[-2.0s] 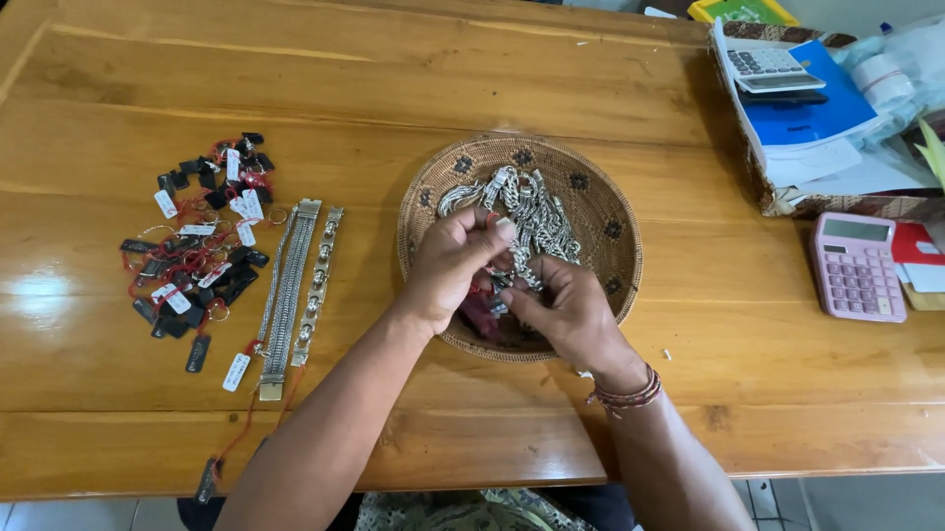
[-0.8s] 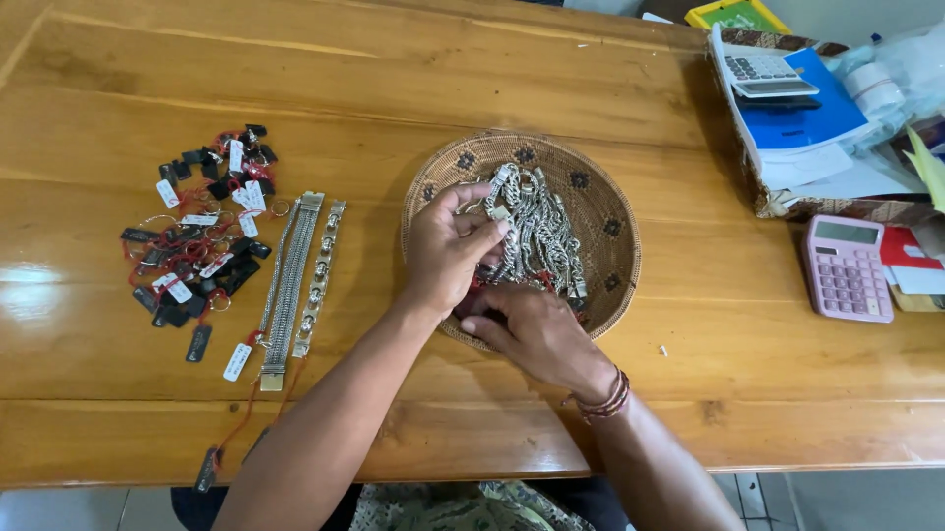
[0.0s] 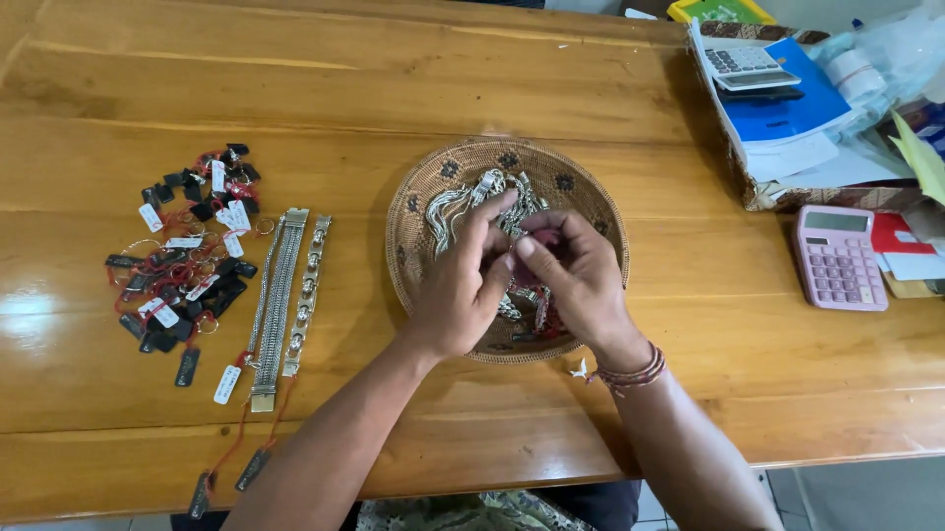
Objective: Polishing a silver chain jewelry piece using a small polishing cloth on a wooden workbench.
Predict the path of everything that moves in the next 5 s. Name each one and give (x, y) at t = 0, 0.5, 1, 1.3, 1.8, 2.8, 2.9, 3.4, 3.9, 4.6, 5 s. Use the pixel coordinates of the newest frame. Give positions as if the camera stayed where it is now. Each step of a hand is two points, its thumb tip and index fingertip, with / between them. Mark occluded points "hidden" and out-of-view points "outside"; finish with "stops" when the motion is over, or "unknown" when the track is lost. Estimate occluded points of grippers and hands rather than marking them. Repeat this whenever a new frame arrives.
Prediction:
small maroon polishing cloth: (537, 252) (553, 245) (556, 250) (548, 257) (548, 259) (547, 256) (547, 253) (549, 246) (548, 263) (556, 266) (564, 256)
silver chain bracelet: (509, 280) (525, 276) (517, 278) (518, 277) (525, 287) (513, 277) (514, 278) (520, 277) (513, 278) (516, 276) (523, 266)
left hand: (509, 253)/(512, 192) (533, 279)/(529, 283) (514, 262)/(521, 277) (519, 270)/(525, 288) (530, 278)/(533, 300) (514, 260)/(520, 279) (516, 262)/(520, 282) (520, 262)/(527, 280) (511, 259)/(525, 277) (514, 260)/(528, 280) (530, 269)/(534, 280)
right hand: (534, 237)/(525, 228) (544, 241)/(537, 265) (554, 244)/(544, 238) (537, 257)/(527, 269) (530, 256)/(535, 288) (541, 263)/(533, 238) (537, 260)/(531, 242) (541, 254)/(529, 265) (524, 267)/(527, 254) (522, 264)/(526, 255) (547, 239)/(545, 243)

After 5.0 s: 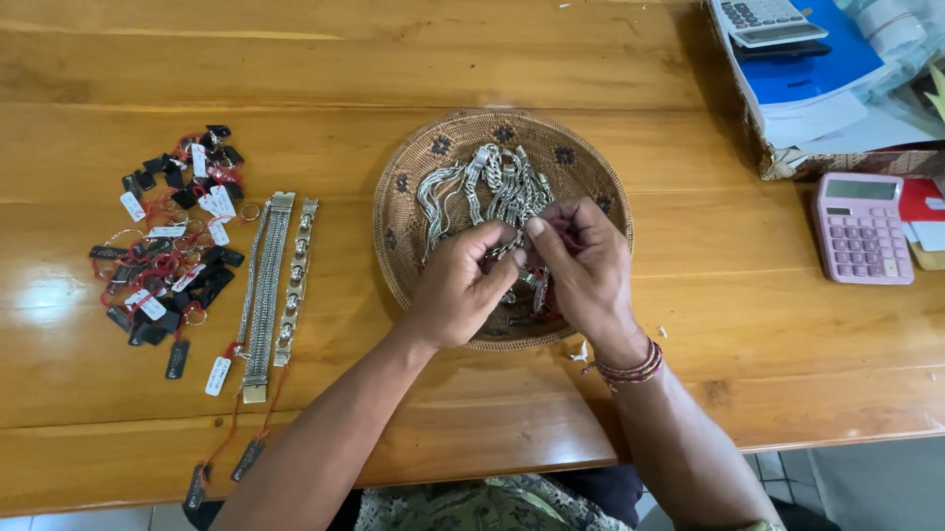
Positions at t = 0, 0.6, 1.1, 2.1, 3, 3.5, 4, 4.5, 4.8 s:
small maroon polishing cloth: (558, 236) (559, 233) (564, 236) (557, 233) (549, 242) (534, 248) (537, 241) (545, 245) (535, 250)
left hand: (521, 251)/(527, 262) (524, 255)/(535, 246) (514, 247)/(528, 237) (512, 245)/(523, 240) (533, 251)/(543, 255) (536, 251)/(545, 259) (525, 250)/(534, 260) stops
right hand: (541, 218)/(539, 222) (542, 220)/(540, 223) (546, 217)/(543, 225) (536, 224)/(532, 214) (536, 228)/(525, 238) (536, 223)/(526, 243) stops

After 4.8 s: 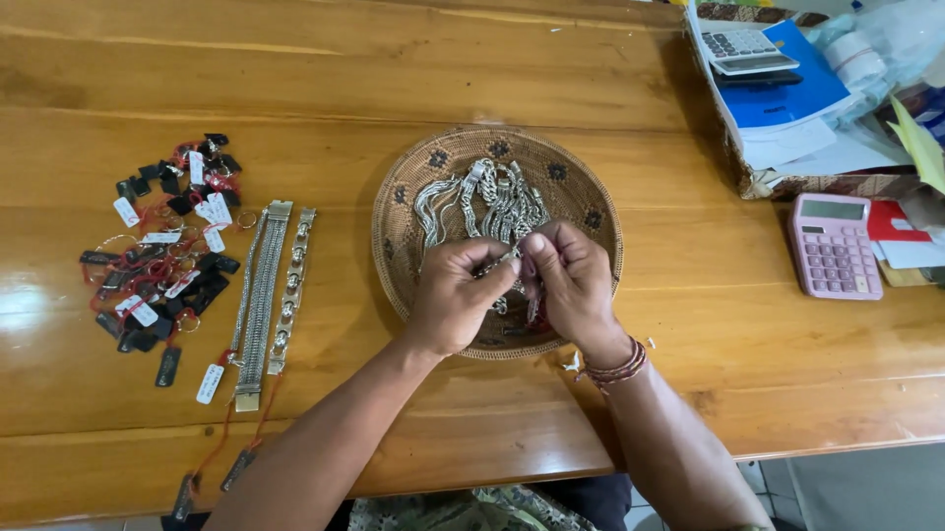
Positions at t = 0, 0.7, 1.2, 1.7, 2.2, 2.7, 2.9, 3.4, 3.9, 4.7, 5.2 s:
small maroon polishing cloth: (532, 261) (537, 239) (530, 248) (537, 238) (540, 230) (551, 212) (513, 233) (531, 243) (509, 253) (494, 278) (493, 272)
silver chain bracelet: (509, 261) (503, 259) (497, 258) (514, 262) (519, 265) (502, 252) (498, 274) (517, 264) (493, 285) (495, 268) (492, 281)
left hand: (527, 262)/(532, 275) (531, 262)/(538, 271) (514, 254)/(520, 266) (529, 261)/(521, 282) (534, 263)/(530, 285) (494, 245)/(513, 257) (498, 245)/(521, 244) (511, 252)/(526, 263) (494, 231)/(509, 234) (492, 225)/(504, 230) (483, 226)/(485, 237)
right hand: (533, 236)/(525, 259) (528, 245)/(517, 247) (521, 245)/(515, 246) (532, 234)/(521, 247) (541, 231)/(521, 235) (556, 224)/(531, 228) (508, 244)/(497, 224) (530, 229)/(516, 218) (501, 246)/(508, 252) (494, 275)/(493, 297) (497, 269)/(480, 281)

